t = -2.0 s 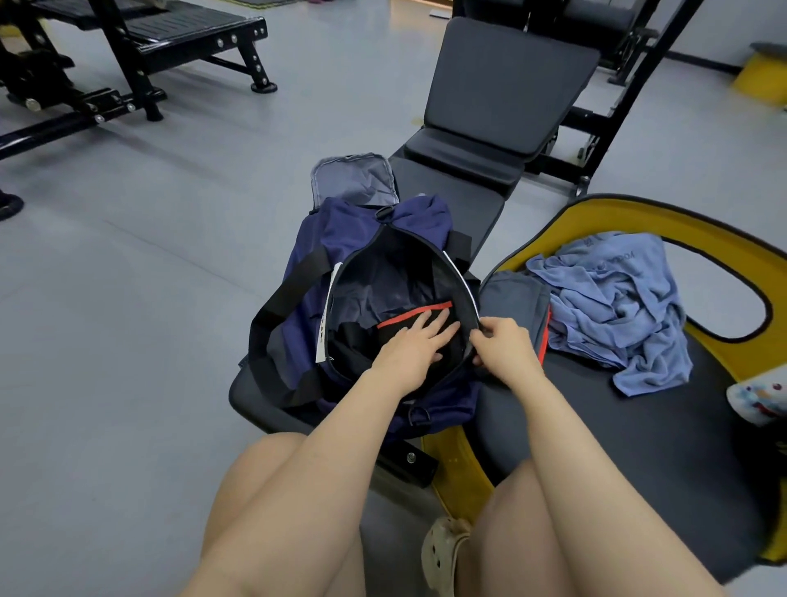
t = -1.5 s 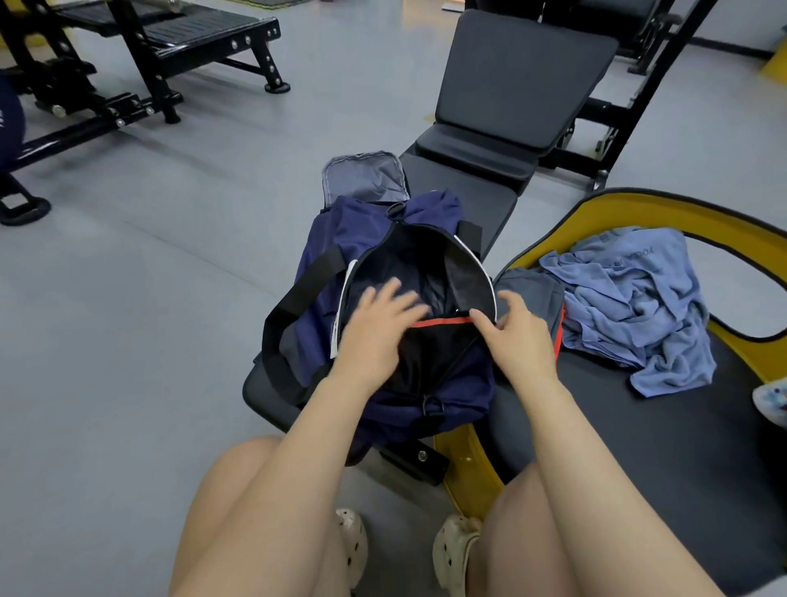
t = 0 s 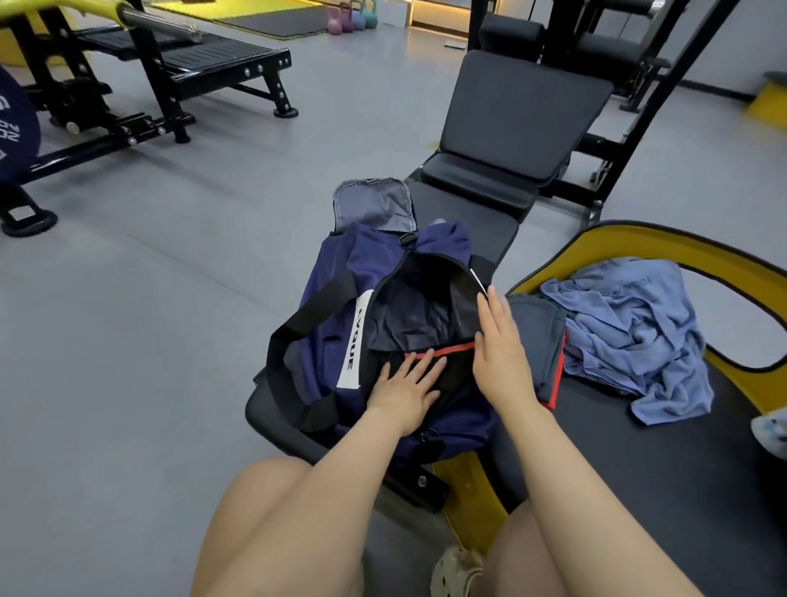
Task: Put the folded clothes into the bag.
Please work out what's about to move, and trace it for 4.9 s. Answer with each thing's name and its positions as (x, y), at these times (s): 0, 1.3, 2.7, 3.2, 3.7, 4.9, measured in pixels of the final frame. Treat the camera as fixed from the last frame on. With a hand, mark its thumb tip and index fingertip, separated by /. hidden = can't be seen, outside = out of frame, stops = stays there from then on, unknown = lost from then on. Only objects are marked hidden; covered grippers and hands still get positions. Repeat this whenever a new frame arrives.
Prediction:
folded dark grey garment: (540, 337) (549, 341) (594, 420) (606, 419) (592, 411) (609, 409)
black garment with red stripe: (433, 372) (404, 380) stops
left hand: (436, 389)/(442, 355) (517, 375)/(544, 336) (538, 436)/(557, 420) (565, 415)/(571, 394) (571, 400)/(551, 392) (587, 363)/(575, 346)
right hand: (478, 333)/(481, 292) (546, 361)/(564, 362) (592, 442)/(611, 410) (595, 440)/(595, 423) (584, 403)/(582, 383) (575, 388)/(566, 345)

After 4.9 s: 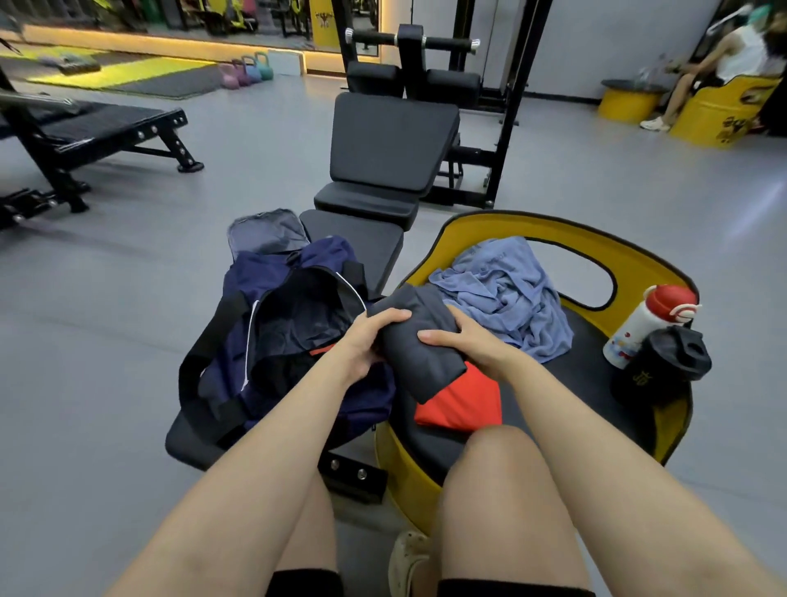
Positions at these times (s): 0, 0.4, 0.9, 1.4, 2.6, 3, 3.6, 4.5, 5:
folded dark grey garment: (418, 340) (368, 315) (309, 328) (304, 343) (314, 355) (297, 355) (307, 356) (308, 357) (306, 370)
left hand: (416, 316)/(417, 308) (270, 318)/(263, 297) (250, 387)/(256, 330) (251, 385)/(252, 325) (340, 355)/(335, 326) (332, 364)/(346, 338) (329, 395)/(346, 362) (241, 375)/(243, 343) (289, 358)/(280, 320)
right hand: (414, 337)/(416, 310) (358, 310)/(380, 297) (303, 343)/(333, 313) (322, 388)/(332, 357) (367, 338)/(359, 331) (367, 328)/(351, 323) (359, 327)/(354, 310) (268, 396)/(262, 363) (308, 384)/(313, 366)

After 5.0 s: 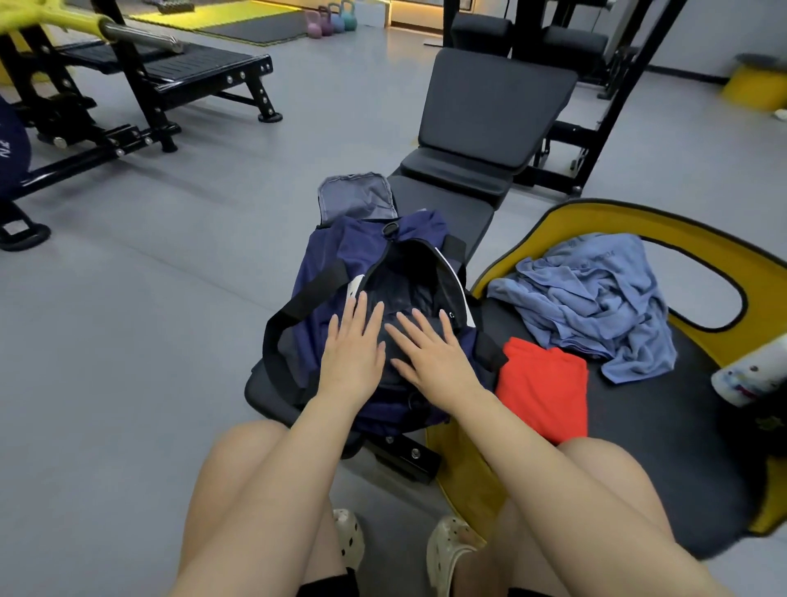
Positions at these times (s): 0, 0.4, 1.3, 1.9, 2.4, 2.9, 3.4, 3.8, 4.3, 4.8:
folded red garment: (545, 388) (545, 388) (557, 377) (561, 387) (555, 386) (571, 389) (602, 371) (487, 329) (405, 322) (412, 328)
left hand: (382, 334)/(376, 293) (486, 353)/(500, 322) (518, 399)/(532, 385) (544, 391)/(532, 379) (525, 373)/(497, 371) (546, 382)/(532, 377) (551, 347)/(550, 332) (406, 293)/(407, 284) (345, 358)/(362, 304) (347, 354)/(355, 295)
right hand: (396, 363)/(398, 344) (512, 345)/(504, 312) (540, 436)/(541, 389) (557, 406)/(555, 380) (551, 385)/(566, 357) (562, 397)/(567, 376) (554, 382)/(549, 313) (458, 325)/(470, 291) (406, 320)/(441, 298) (397, 341)/(436, 304)

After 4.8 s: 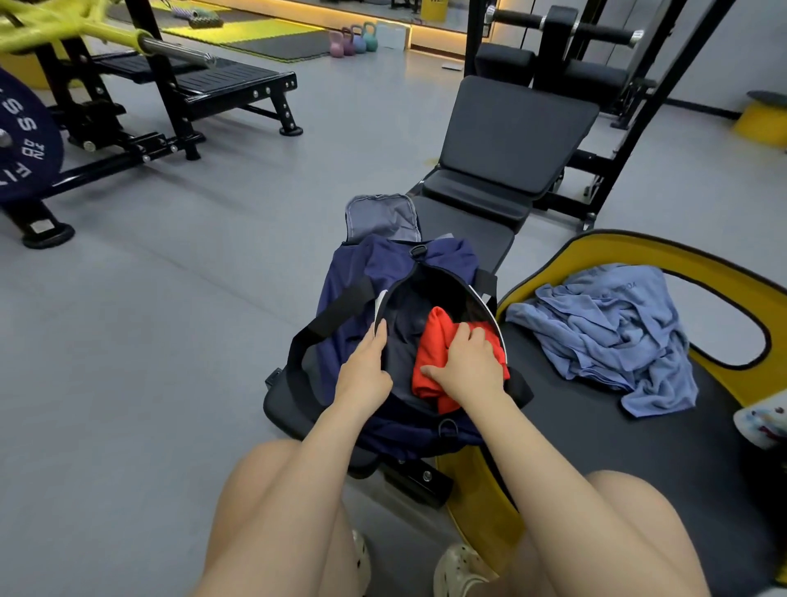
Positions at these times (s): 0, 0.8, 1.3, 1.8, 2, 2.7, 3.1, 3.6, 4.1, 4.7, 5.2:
navy duffel bag: (403, 342) (402, 342) (404, 344) (406, 341) (409, 343) (411, 327) (412, 264) (410, 281) (406, 283) (415, 292) (413, 301)
folded red garment: (453, 357) (426, 348) (435, 360) (438, 361) (409, 255) (409, 255) (409, 255) (409, 255) (409, 255) (436, 261) (429, 270)
left hand: (373, 375)/(383, 316) (360, 356)/(381, 297) (452, 350)/(460, 326) (452, 385)/(472, 373) (388, 330)/(407, 293) (388, 243)/(397, 223) (390, 158)/(407, 137) (348, 259)/(385, 215) (391, 272)/(410, 249) (424, 296)/(420, 274) (419, 299)/(414, 292)
right hand: (422, 364)/(462, 328) (385, 378)/(384, 354) (489, 350)/(478, 349) (499, 330)/(506, 353) (485, 338)/(475, 312) (469, 264)/(454, 252) (465, 208)/(448, 206) (459, 267)/(465, 232) (412, 282)/(413, 269) (468, 302)/(445, 285) (482, 303)/(456, 288)

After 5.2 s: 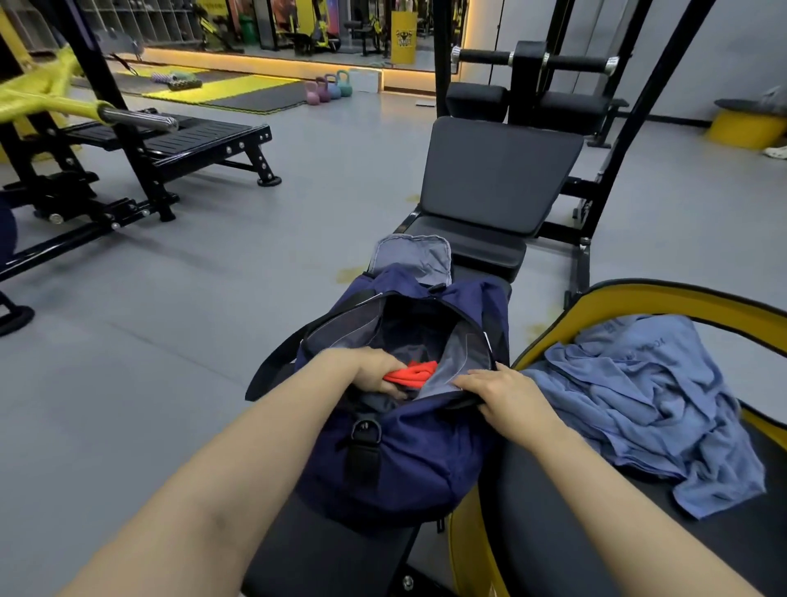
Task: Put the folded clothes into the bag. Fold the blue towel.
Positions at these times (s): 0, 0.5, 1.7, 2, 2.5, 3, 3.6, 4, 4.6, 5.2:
navy duffel bag: (400, 394) (398, 397) (367, 345) stops
folded red garment: (412, 374) (403, 391) (368, 375) (361, 372) stops
blue yoga fitness towel: (652, 404) (652, 404) (652, 404) (652, 404) (652, 404) (652, 404) (652, 404) (658, 399) (749, 399) outside
left hand: (406, 395)/(400, 383) (378, 413)/(399, 388) (556, 411)/(561, 321) (706, 464)/(727, 347) outside (689, 381)/(711, 339) (614, 361)/(634, 344) (642, 353)/(633, 355) (752, 286)/(757, 289) outside
right hand: (485, 396)/(450, 376) (475, 399)/(446, 373) (645, 468)/(659, 370) outside outside outside (673, 387)/(682, 344) (661, 368)/(652, 364) outside/(776, 308) outside

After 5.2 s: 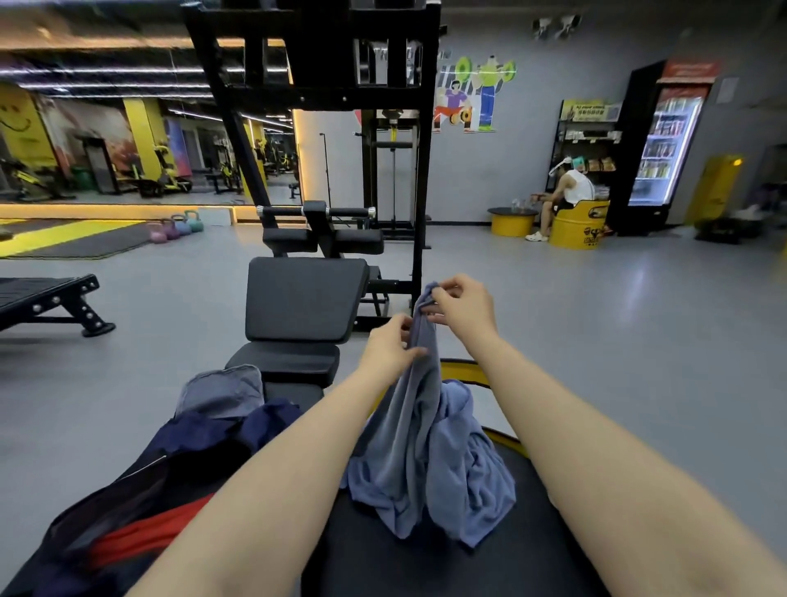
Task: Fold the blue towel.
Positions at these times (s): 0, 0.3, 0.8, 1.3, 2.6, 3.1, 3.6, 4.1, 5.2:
blue yoga fitness towel: (412, 425) (409, 424) (421, 415) (429, 401) (690, 400) (535, 403) (531, 469) (547, 522) (437, 571)
left hand: (423, 345)/(415, 328) (399, 310)/(407, 306) (388, 286)/(397, 279) (425, 247)/(411, 260) outside outside outside (218, 6)/(265, 8) (341, 407)/(359, 403)
right hand: (436, 289)/(434, 290) (423, 328)/(424, 315) (428, 316)/(424, 317) (429, 257)/(424, 250) outside (721, 143)/(728, 176) outside outside (539, 424)/(528, 419)

